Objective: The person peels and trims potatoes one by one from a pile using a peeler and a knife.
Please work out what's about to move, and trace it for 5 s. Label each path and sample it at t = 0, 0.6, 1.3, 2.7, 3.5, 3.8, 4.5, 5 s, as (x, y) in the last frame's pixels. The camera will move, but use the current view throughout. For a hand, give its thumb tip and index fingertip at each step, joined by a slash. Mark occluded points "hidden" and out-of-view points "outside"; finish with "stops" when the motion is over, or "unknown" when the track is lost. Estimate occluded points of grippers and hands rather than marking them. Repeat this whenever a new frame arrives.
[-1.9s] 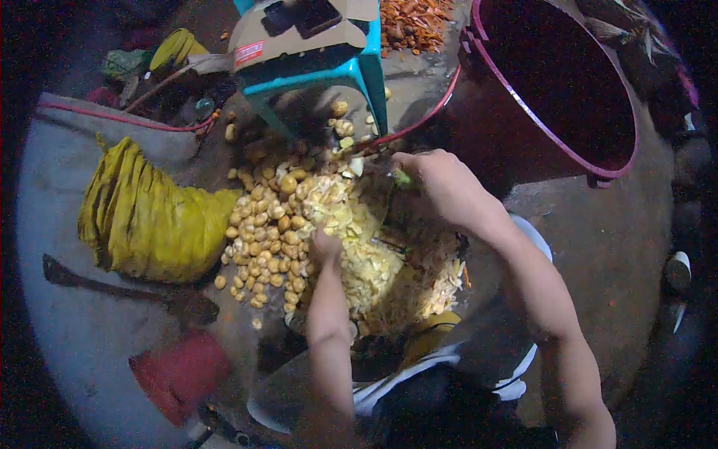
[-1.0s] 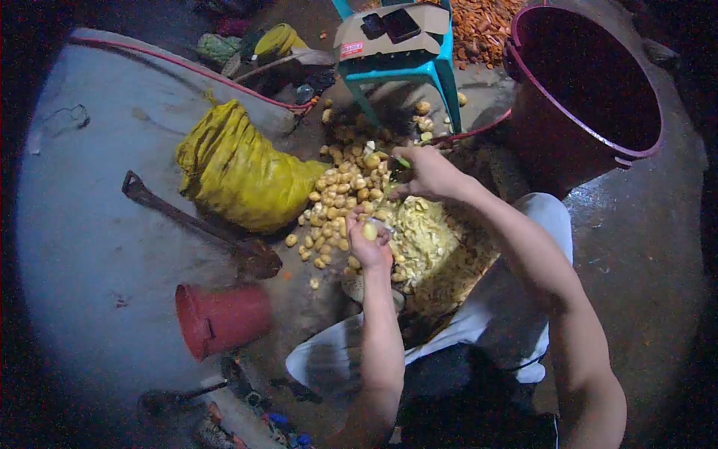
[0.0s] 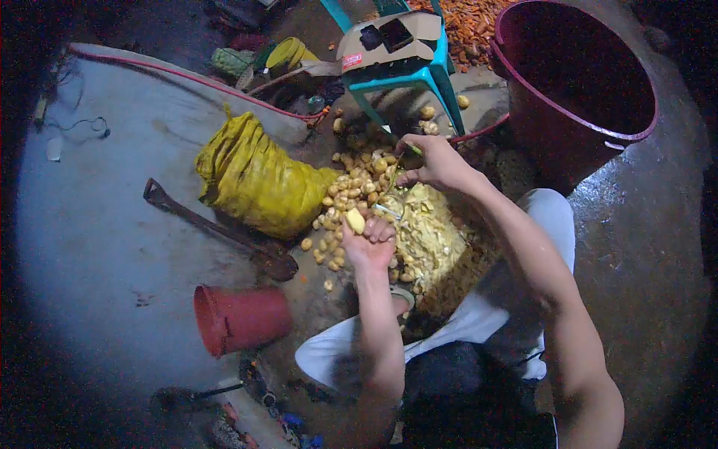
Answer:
green-handled knife: (411, 147) (408, 159) (421, 140) (429, 136) (420, 146) (413, 153) (418, 152) (458, 177)
green Y-shaped peeler: (393, 193) (392, 205) (405, 194) (404, 188) (399, 195) (392, 209) (417, 193) (471, 219)
small potato: (356, 221) (379, 233) (365, 223) (373, 230) (382, 235) (378, 231) (368, 226) (389, 209)
left hand: (344, 216)/(360, 214) (363, 221)/(380, 229) (352, 217)/(366, 206) (365, 246)/(368, 214) (389, 250)/(372, 226) (375, 247)/(370, 223) (345, 237)/(368, 212) (382, 200)/(386, 195)
right hand: (398, 182)/(401, 150) (387, 195)/(385, 164) (408, 173)/(411, 143) (404, 167)/(408, 143) (396, 181)/(396, 157) (388, 191)/(388, 166) (431, 160)/(423, 149) (463, 186)/(464, 184)

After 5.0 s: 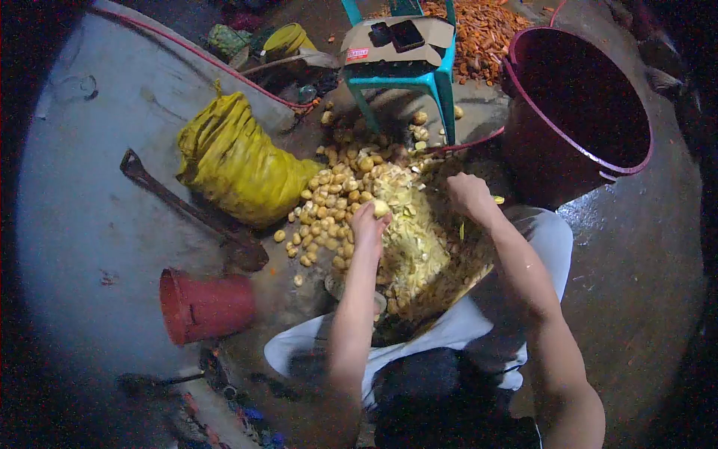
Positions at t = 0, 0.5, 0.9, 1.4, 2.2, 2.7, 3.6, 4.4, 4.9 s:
green-handled knife: (452, 185) (450, 187) (459, 197) (462, 200) (411, 196) (382, 213) (384, 225) (411, 180) (414, 166)
green Y-shaped peeler: (461, 228) (461, 228) (461, 227) (451, 229) (417, 231) (387, 232) (385, 244) (389, 225) (387, 208)
small potato: (379, 209) (579, 104) hidden hidden hidden hidden hidden hidden hidden
large oval potato: hidden hidden hidden (352, 191) (374, 187) (365, 207) (362, 226) (347, 241) (354, 246)
left hand: (373, 199)/(377, 195) (378, 96)/(380, 95) (366, 208)/(361, 206) (362, 192)/(359, 191) (372, 188)/(372, 182) (375, 223)/(354, 200) (368, 241)/(348, 219) (341, 252)/(343, 222) (350, 259)/(345, 233)
right hand: (457, 194)/(457, 193) (460, 191)/(454, 186) (466, 202)/(465, 200) (462, 208)/(462, 207) (428, 199)/(421, 186) (396, 215)/(383, 199) (392, 232)/(383, 212) (396, 219)/(403, 187) (395, 203)/(399, 185)

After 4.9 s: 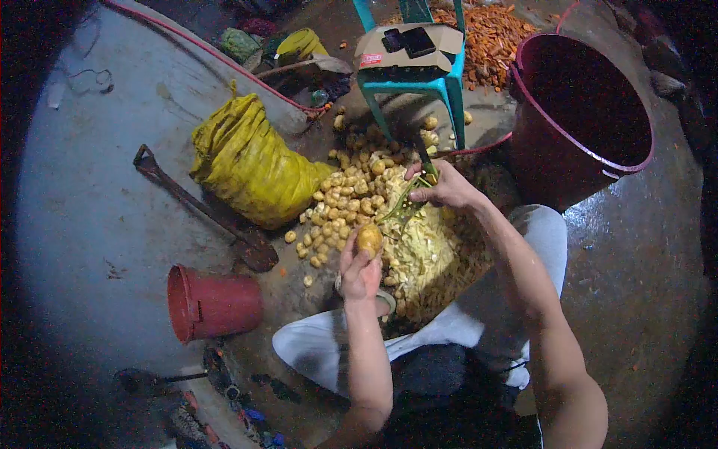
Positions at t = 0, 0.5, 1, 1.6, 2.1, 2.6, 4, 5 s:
green-handled knife: (427, 164) (411, 183) (427, 163) (428, 161) (409, 179) (427, 158) (426, 159) (424, 165)
green Y-shaped peeler: (402, 203) (393, 216) (403, 199) (405, 197) (391, 219) (402, 195) (401, 201) (400, 204)
large oval potato: (369, 240) (383, 240) (378, 254) (377, 250) (374, 242) (372, 244) (377, 248) (372, 243)
left hand: (365, 252)/(360, 228) (386, 253)/(375, 227) (375, 275)/(376, 237) (370, 268)/(367, 230) (371, 259)/(363, 225) (362, 260)/(362, 228) (372, 266)/(367, 231) (366, 260)/(362, 227)
right hand: (409, 199)/(413, 182) (398, 223)/(398, 188) (406, 202)/(411, 177) (410, 195)/(416, 171) (397, 212)/(398, 183) (405, 200)/(409, 171) (408, 197)/(412, 170) (405, 206)/(407, 176)

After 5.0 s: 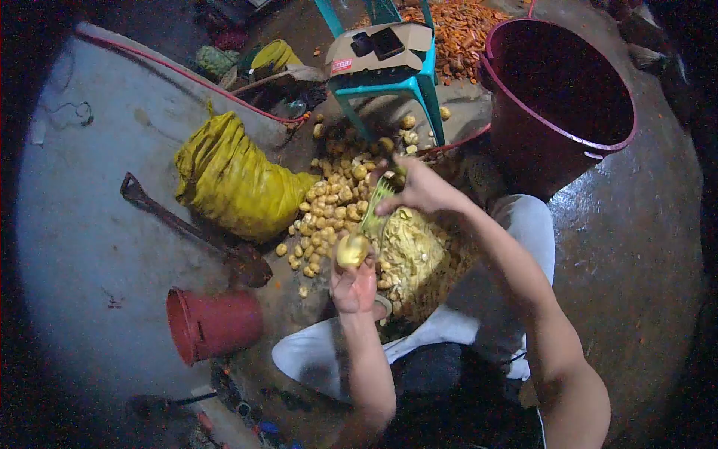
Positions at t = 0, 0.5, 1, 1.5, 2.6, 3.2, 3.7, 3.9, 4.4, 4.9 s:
green-handled knife: (396, 168) (409, 154) (409, 159) (402, 159) (403, 151) (401, 155) (407, 149) (407, 151) (405, 158) (394, 168)
green Y-shaped peeler: (376, 210) (381, 200) (382, 200) (382, 206) (380, 202) (379, 203) (390, 205) (383, 204) (384, 210) (373, 220)
large oval potato: (352, 251) (351, 254) (340, 250) (369, 261) (357, 251) (363, 253) (367, 259) (356, 257) (352, 254) (357, 249)
left hand: (347, 269)/(342, 236) (342, 273)/(345, 239) (334, 260)/(330, 235) (381, 270)/(361, 243) (355, 264)/(352, 239) (364, 271)/(348, 244) (361, 277)/(354, 249) (340, 277)/(350, 240) (351, 269)/(339, 236) (349, 264)/(349, 239)
right hand: (381, 212)/(381, 181) (387, 194)/(392, 169) (386, 195)/(388, 167) (382, 193)/(381, 166) (381, 191)/(384, 164) (381, 197)/(380, 166) (388, 189)/(386, 160) (384, 188)/(384, 161) (384, 190)/(387, 170) (372, 206)/(374, 183)

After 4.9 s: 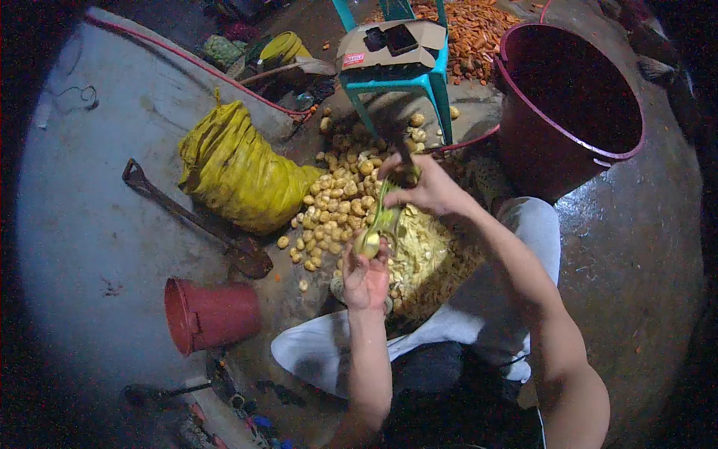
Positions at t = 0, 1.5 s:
green Y-shaped peeler: (385, 216) (405, 206)
left hand: (358, 259)/(358, 233) (337, 252)/(359, 230)
right hand: (385, 201)/(387, 177) (405, 188)/(409, 165)

